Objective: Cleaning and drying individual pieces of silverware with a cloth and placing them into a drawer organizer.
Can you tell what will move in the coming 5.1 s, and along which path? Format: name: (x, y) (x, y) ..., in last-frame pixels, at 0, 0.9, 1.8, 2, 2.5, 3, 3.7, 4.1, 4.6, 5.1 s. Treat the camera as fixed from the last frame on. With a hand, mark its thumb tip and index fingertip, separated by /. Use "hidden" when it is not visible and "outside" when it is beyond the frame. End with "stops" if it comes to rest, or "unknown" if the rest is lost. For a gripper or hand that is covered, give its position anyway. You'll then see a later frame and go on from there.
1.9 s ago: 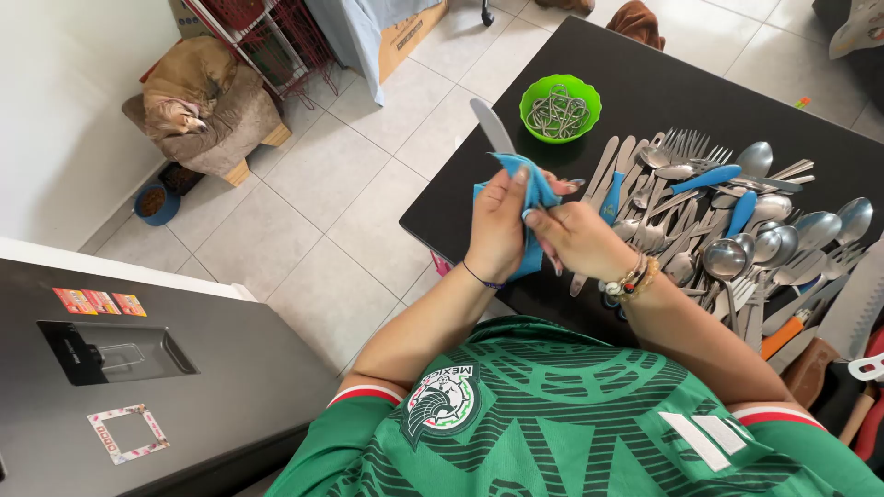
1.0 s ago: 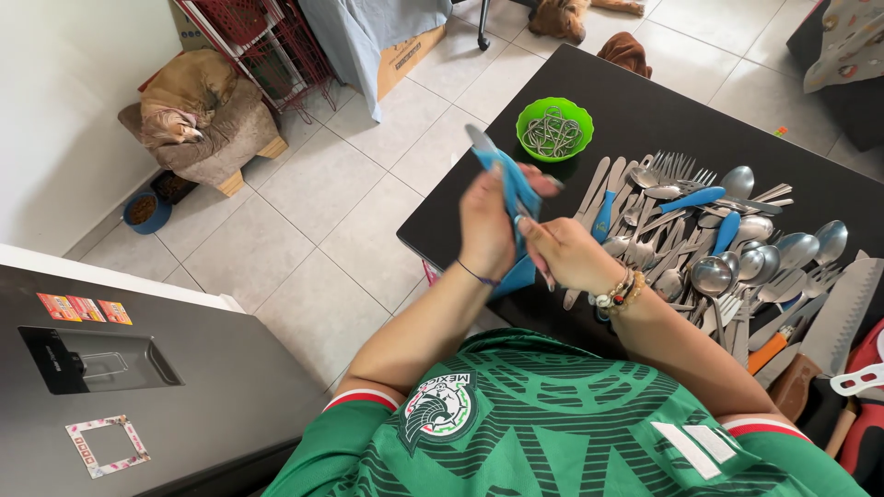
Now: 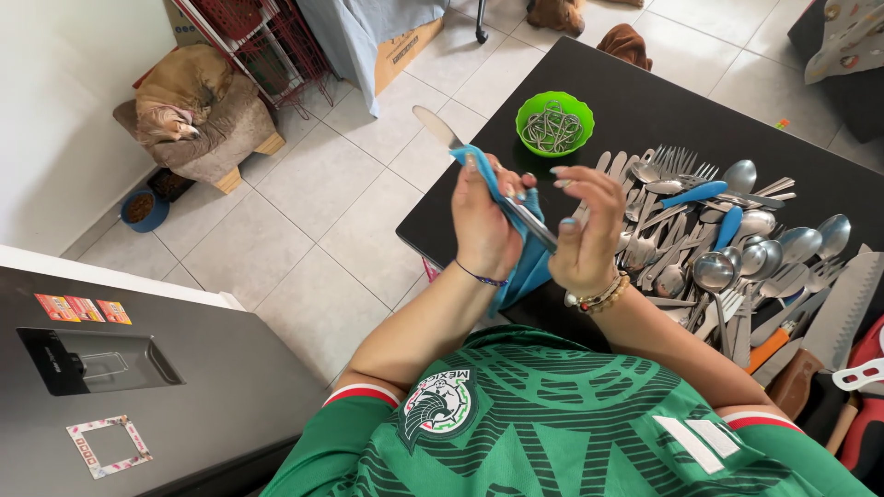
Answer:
silver table knife: (500, 191) (599, 155) (610, 117) (655, 110) (492, 160) (496, 182) (504, 200) (499, 165) (502, 201) (504, 202)
blue cloth: (525, 232) (513, 235) (515, 233) (540, 245) (529, 211) (517, 200) (503, 222) (531, 203) (503, 228) (496, 228)
left hand: (469, 159)/(494, 168) (574, 222)/(578, 243) (560, 217)/(570, 241) (518, 188)/(546, 208) (506, 157)/(537, 153) (476, 153)/(513, 164) (450, 138)/(487, 144) (511, 176)/(545, 186) (443, 142)/(475, 143) (414, 143)/(452, 136)
right hand: (567, 214)/(571, 187) (592, 155)/(559, 186) (594, 165)/(570, 174) (624, 147)/(609, 160) (531, 206)/(539, 212) (525, 218)/(527, 230) (530, 233)/(537, 251) (533, 210)/(539, 222) (532, 234)/(534, 250) (538, 241)/(556, 233)

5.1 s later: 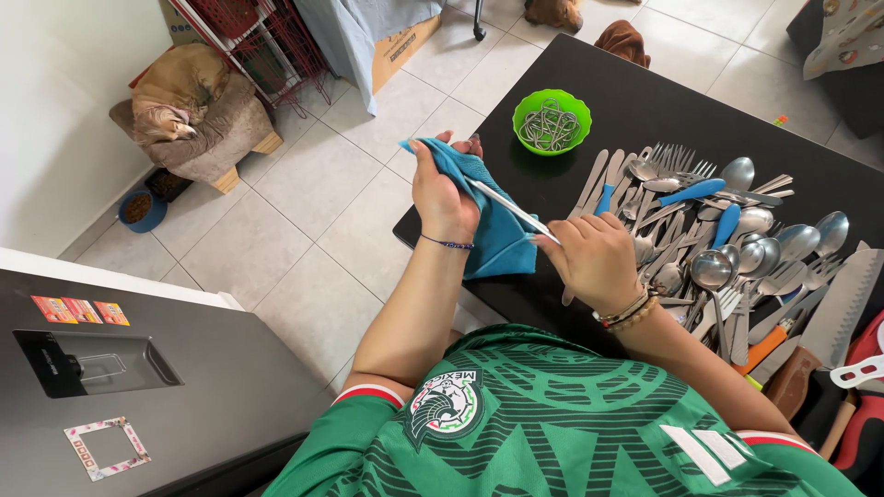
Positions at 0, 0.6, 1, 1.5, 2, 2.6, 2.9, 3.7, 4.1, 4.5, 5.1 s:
silver table knife: (500, 202) (502, 201) (498, 157) (503, 155) (510, 125) (620, 146) (676, 131) (527, 211) (525, 212) (518, 183) (526, 215)
blue cloth: (493, 228) (497, 221) (492, 218) (522, 215) (527, 235) (506, 236) (502, 231) (492, 189) (501, 199) (529, 201) (520, 204)
left hand: (409, 143)/(447, 136) (435, 149)/(466, 150) (516, 176)/(547, 194) (506, 173)/(533, 194) (512, 186)/(534, 207) (576, 230)/(579, 246) (547, 229)/(548, 239) (432, 120)/(473, 96) (460, 133)/(503, 112) (516, 178)/(547, 183) (501, 162)/(535, 162)
right hand: (534, 240)/(552, 232) (547, 228)/(557, 263) (539, 216)/(533, 237) (536, 241)/(562, 238) (581, 200)/(578, 211) (592, 161)/(604, 206) (645, 137)/(639, 187) (532, 239)/(559, 252) (528, 241)/(557, 251) (532, 231)/(541, 257) (525, 245)/(541, 257)

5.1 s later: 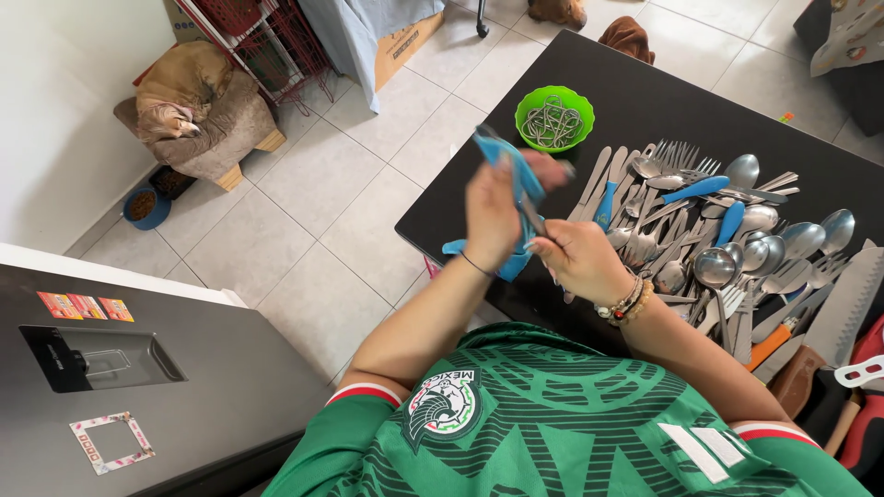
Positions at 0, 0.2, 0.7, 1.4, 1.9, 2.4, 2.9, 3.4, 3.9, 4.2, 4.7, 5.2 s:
silver table knife: (529, 211) (523, 171) (499, 136) (624, 161) (620, 163) (643, 149) (513, 158) (506, 180) (512, 204) (524, 205) (539, 203) (561, 197)
blue cloth: (522, 200) (531, 200) (523, 192) (508, 220) (538, 233) (536, 236) (522, 221) (515, 220) (486, 217) (481, 217) (474, 219) (483, 223)
left hand: (504, 158)/(538, 158) (530, 181)/(564, 194) (516, 173)/(547, 189) (581, 234)/(578, 232) (574, 229)/(573, 220) (571, 238)/(573, 232) (526, 187)/(530, 181) (508, 178)/(510, 177) (448, 149)/(451, 156) (437, 150)/(438, 157) (442, 159)/(437, 177) (458, 170)/(455, 175)
right hand: (528, 242)/(544, 254) (543, 225)/(549, 251) (543, 231)/(538, 251) (600, 186)/(591, 194) (585, 193)/(592, 207) (616, 162)/(619, 190) (580, 206)/(585, 209) (536, 239)/(557, 254) (558, 251)/(583, 267) (580, 247)/(597, 269) (612, 229)/(622, 258) (657, 212)/(660, 242)

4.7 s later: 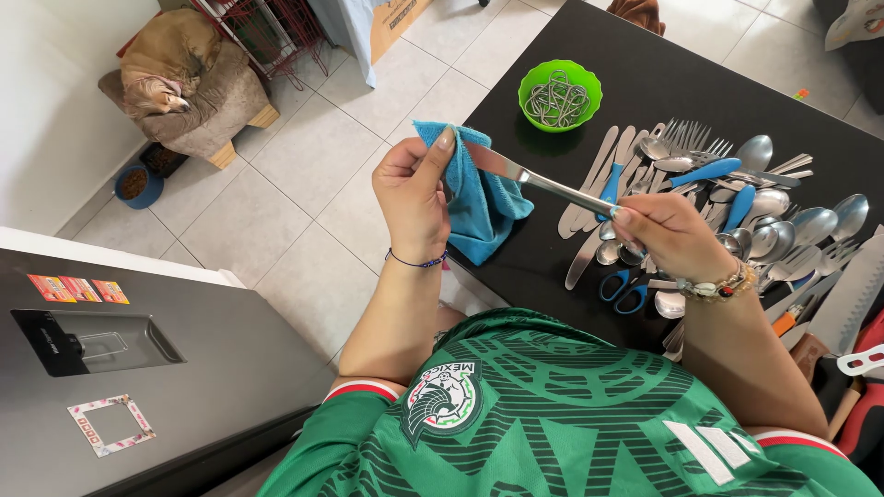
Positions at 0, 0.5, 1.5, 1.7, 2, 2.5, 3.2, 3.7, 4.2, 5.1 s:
silver table knife: (546, 184) (569, 177) (588, 183) (588, 183) (589, 181) (576, 180) (583, 171) (589, 171) (606, 173) (607, 176)
blue cloth: (477, 200) (486, 205) (492, 213) (493, 213) (493, 214) (488, 214) (496, 201) (501, 206) stops
left hand: (444, 136)/(438, 155) (460, 148)/(457, 154) (467, 156)/(460, 164) (469, 157)/(466, 156) (469, 163)/(471, 149) (458, 149)/(462, 159) (464, 137)/(490, 133) (470, 151)/(499, 150) (486, 160)/(503, 152) (485, 160)/(502, 155)
right hand: (621, 212)/(630, 242) (670, 194)/(671, 225) (715, 203)/(683, 202) (714, 198)/(678, 204) (714, 185)/(707, 241) (711, 159)/(686, 233) (692, 159)/(683, 224) (704, 150)/(694, 220) (723, 149)/(711, 224) (735, 149)/(715, 232)

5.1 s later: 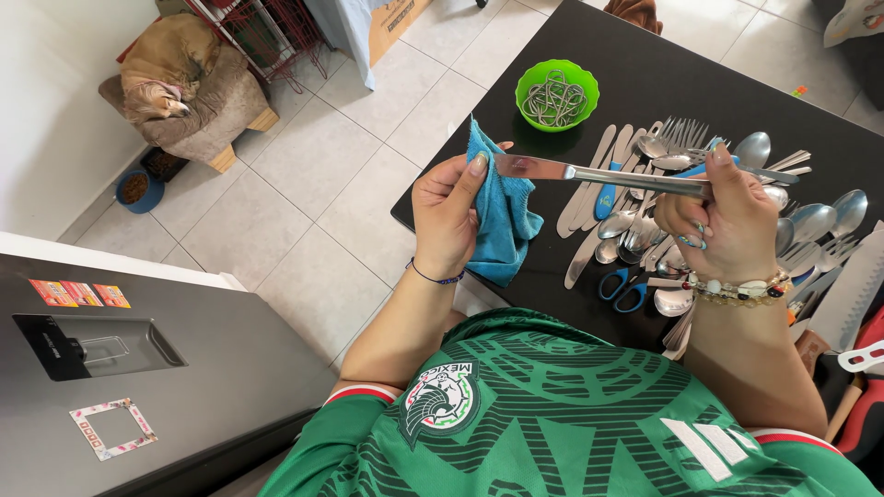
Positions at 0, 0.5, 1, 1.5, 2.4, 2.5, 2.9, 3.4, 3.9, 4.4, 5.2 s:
silver table knife: (601, 175) (601, 176) (583, 173) (554, 177) (650, 248) (621, 273) outside outside outside outside hidden
blue cloth: (501, 211) (502, 211) (501, 214) (498, 214) (482, 202) stops
left hand: (479, 161)/(496, 155) (479, 162)/(498, 157) (476, 152)/(484, 155) (466, 135)/(473, 132) (574, 274)/(615, 264) (565, 301)/(606, 298) outside outside outside outside (541, 480)/(561, 479)
right hand: (728, 147)/(709, 230) (728, 145)/(710, 230) (699, 160)/(688, 226) (646, 183)/(634, 238) (565, 323)/(551, 326) (538, 346)/(522, 351) outside outside outside outside outside

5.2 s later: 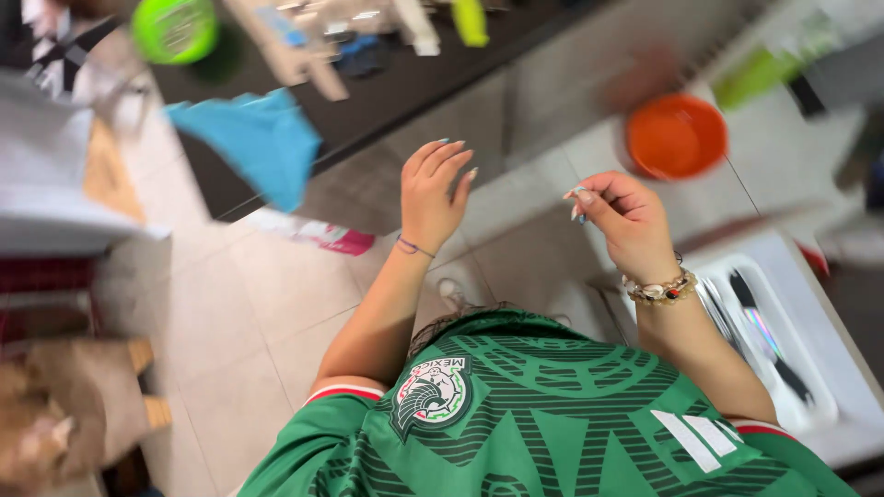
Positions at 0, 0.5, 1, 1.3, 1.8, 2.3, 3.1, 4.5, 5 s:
blue cloth: (260, 141) (260, 141) (260, 141) (260, 141) (260, 141) (254, 134) (266, 139) (156, 93) (212, 116)
silver spoon: hidden hidden hidden hidden hidden hidden hidden (153, 42) (175, 81)
left hand: (469, 175)/(468, 154) (231, 186)/(207, 172) (215, 122)/(190, 127) (214, 119)/(190, 121) (210, 110)/(199, 105) (210, 101)/(206, 99) (220, 94)/(197, 107) (73, 78)/(48, 33) (138, 82)/(146, 63)
right hand: (588, 195)/(582, 194) (344, 146)/(344, 150) outside outside (294, 19)/(313, 5) (311, 2)/outside outside (179, 48)/(189, 63) (194, 92)/(200, 98)

